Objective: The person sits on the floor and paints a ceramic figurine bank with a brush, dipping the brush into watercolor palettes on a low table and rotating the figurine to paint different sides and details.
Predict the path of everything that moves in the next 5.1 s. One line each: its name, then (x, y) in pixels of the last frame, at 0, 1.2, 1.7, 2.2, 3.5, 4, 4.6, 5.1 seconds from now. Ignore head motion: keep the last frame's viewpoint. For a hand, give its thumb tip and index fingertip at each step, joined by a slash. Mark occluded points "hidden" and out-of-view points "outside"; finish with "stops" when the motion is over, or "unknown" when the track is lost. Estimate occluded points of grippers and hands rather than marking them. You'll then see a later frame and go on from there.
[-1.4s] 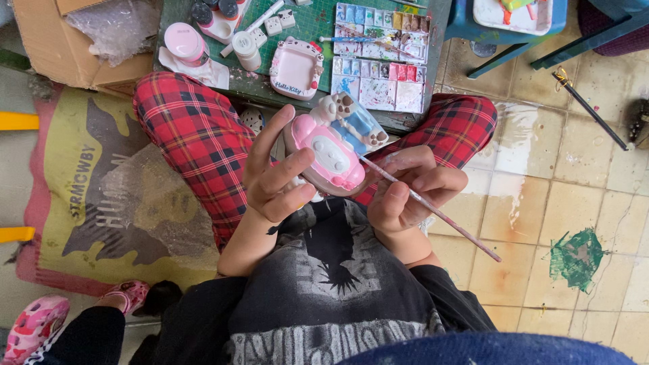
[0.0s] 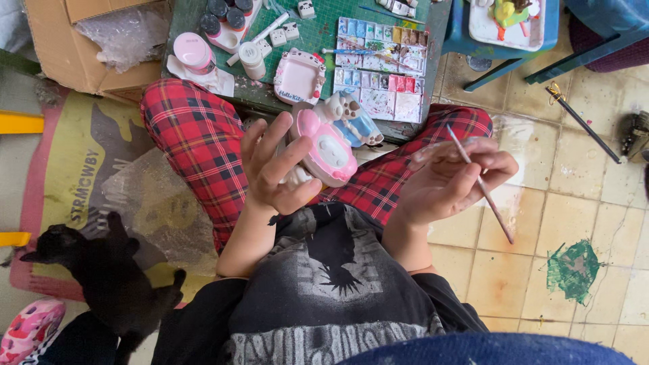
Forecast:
pink, white and blue ceramic figurine bank: (327, 148) (322, 102) (331, 105) (350, 97) (315, 98) (298, 100) (288, 104) (280, 109)
thin pink paintbrush: (480, 185) (388, 145) (385, 152) (376, 148) (348, 154) (338, 160) (368, 154) (381, 133)
left hand: (327, 169)/(314, 174) (339, 139)/(295, 76) (323, 128)/(313, 100) (326, 136)/(325, 79) (314, 124)/(293, 71) (291, 123)/(282, 73) (283, 128)/(274, 72) (274, 135)/(266, 71)
right hand: (476, 164)/(482, 159) (362, 129)/(377, 123) (334, 154)/(384, 132) (338, 127)/(383, 129) (316, 143)/(347, 139) (313, 149)/(336, 145) (376, 127)/(371, 113) (371, 113)/(374, 109)

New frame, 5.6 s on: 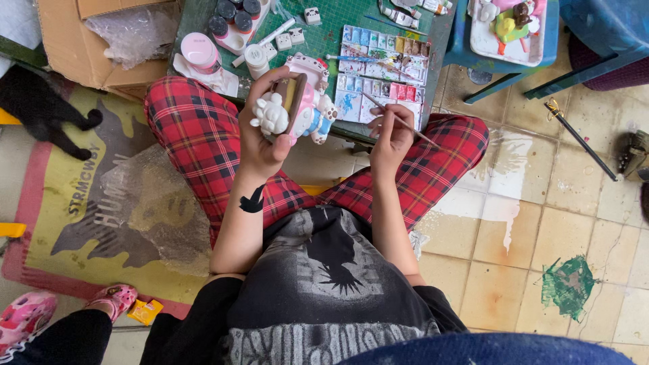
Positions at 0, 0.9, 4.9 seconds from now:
pink, white and blue ceramic figurine bank: (294, 108) outside (216, 11)
thin pink paintbrush: (402, 121) (441, 92) hidden
left hand: (289, 136)/(285, 73) (260, 7)/outside (218, 25)/outside
right hand: (390, 112)/(389, 107) (424, 77)/(423, 78) unknown

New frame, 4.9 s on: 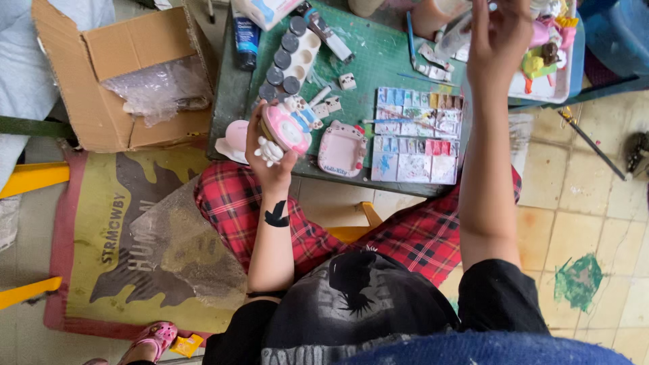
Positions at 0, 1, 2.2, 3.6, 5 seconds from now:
pink, white and blue ceramic figurine bank: (285, 129) (324, 143) (390, 279) (415, 286) (414, 290)
thin pink paintbrush: hidden (463, 156) (506, 235) (500, 317) (500, 317)
left hand: (293, 150)/(261, 103) (330, 165)/(306, 116) (389, 301)/(384, 237) (414, 314)/(405, 247) (414, 315)/(405, 254)

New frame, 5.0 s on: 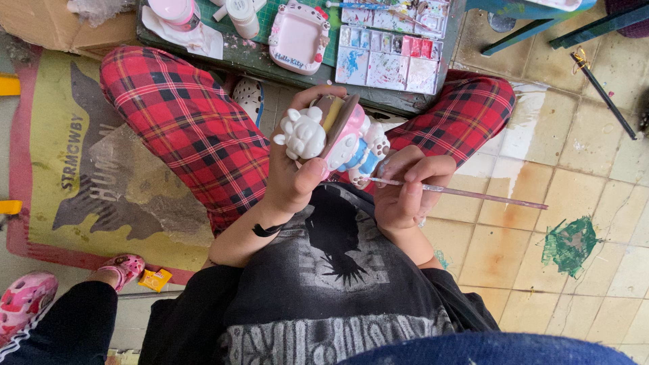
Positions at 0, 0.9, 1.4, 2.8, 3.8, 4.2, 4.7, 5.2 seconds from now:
pink, white and blue ceramic figurine bank: (336, 139) (333, 142) (330, 149) (333, 151) (337, 149) (337, 151) (334, 151) (334, 156)
thin pink paintbrush: (451, 192) (450, 200) (448, 213) (456, 211) stops
left hand: (327, 161)/(333, 100) (326, 168)/(328, 101) (320, 181)/(323, 100) (321, 185)/(326, 100) (327, 184)/(330, 102) (326, 186)/(329, 107) (327, 176)/(327, 108) (323, 188)/(326, 109)
right hand: (412, 180)/(417, 171) (413, 187)/(417, 177) (412, 197)/(417, 187) (417, 196)/(423, 186) stops

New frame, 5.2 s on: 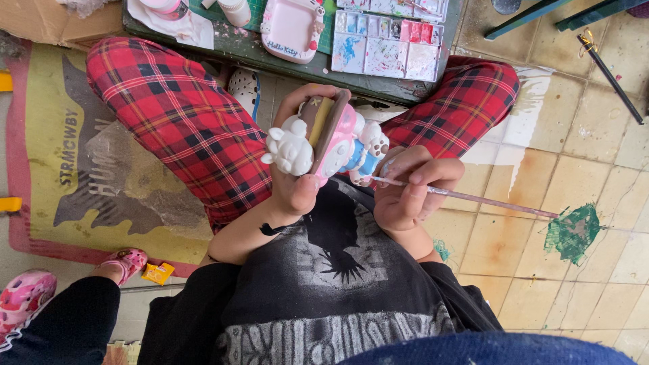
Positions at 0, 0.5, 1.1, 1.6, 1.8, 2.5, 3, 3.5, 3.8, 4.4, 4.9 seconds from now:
pink, white and blue ceramic figurine bank: (329, 141) (329, 141) (329, 137) (336, 141) (340, 143) (342, 147) (342, 149) (341, 149) (339, 148) (285, 91) (277, 70)
thin pink paintbrush: (458, 196) (459, 196) (463, 190) (464, 204) (466, 209) (466, 211) (471, 212) (473, 207) (474, 204) (470, 49) (450, 16)
left hand: (317, 174)/(321, 93) (317, 176)/(320, 93) (319, 173)/(319, 91) (340, 180)/(326, 93) (345, 190)/(325, 96) (351, 197)/(325, 100) (350, 196)/(324, 99) (348, 200)/(323, 100) (344, 198)/(323, 96) (278, 122)/(257, 71) (287, 107)/(237, 42)
right hand: (419, 180)/(422, 173) (418, 180)/(421, 172) (425, 179)/(428, 169) (417, 187)/(432, 175) (416, 185)/(430, 175) (417, 184)/(429, 177) (420, 184)/(432, 176) (423, 184)/(435, 175) (428, 180)/(438, 172) (452, 31)/(454, 34) (426, 8)/(433, 12)

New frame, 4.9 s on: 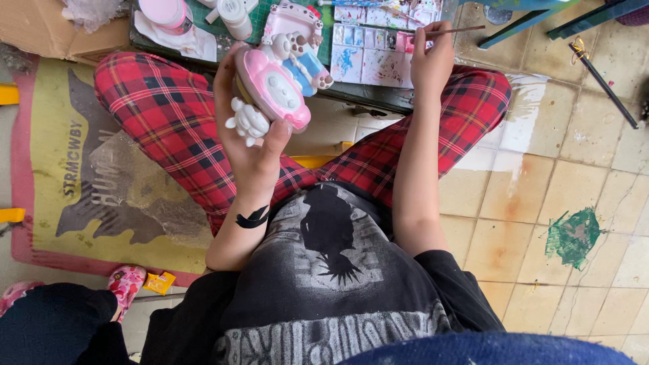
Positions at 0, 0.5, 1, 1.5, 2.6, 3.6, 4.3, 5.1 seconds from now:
pink, white and blue ceramic figurine bank: (276, 88) (289, 98) (334, 127) (335, 140) (330, 146) (331, 144) (326, 146) (331, 151)
thin pink paintbrush: (444, 31) (440, 38) (448, 169) (460, 166) hidden (457, 165) (459, 171) (458, 196)
left hand: (286, 124)/(238, 62) (306, 134)/(258, 69) (344, 156)/(313, 92) (336, 171)/(320, 104) (334, 177)/(315, 109) (334, 177)/(318, 105) (319, 177)/(315, 105) (328, 183)/(322, 112)
right hand: (420, 24)/(427, 27) (417, 31)/(424, 32) (422, 144)/(439, 138) (430, 159)/(442, 147) unknown

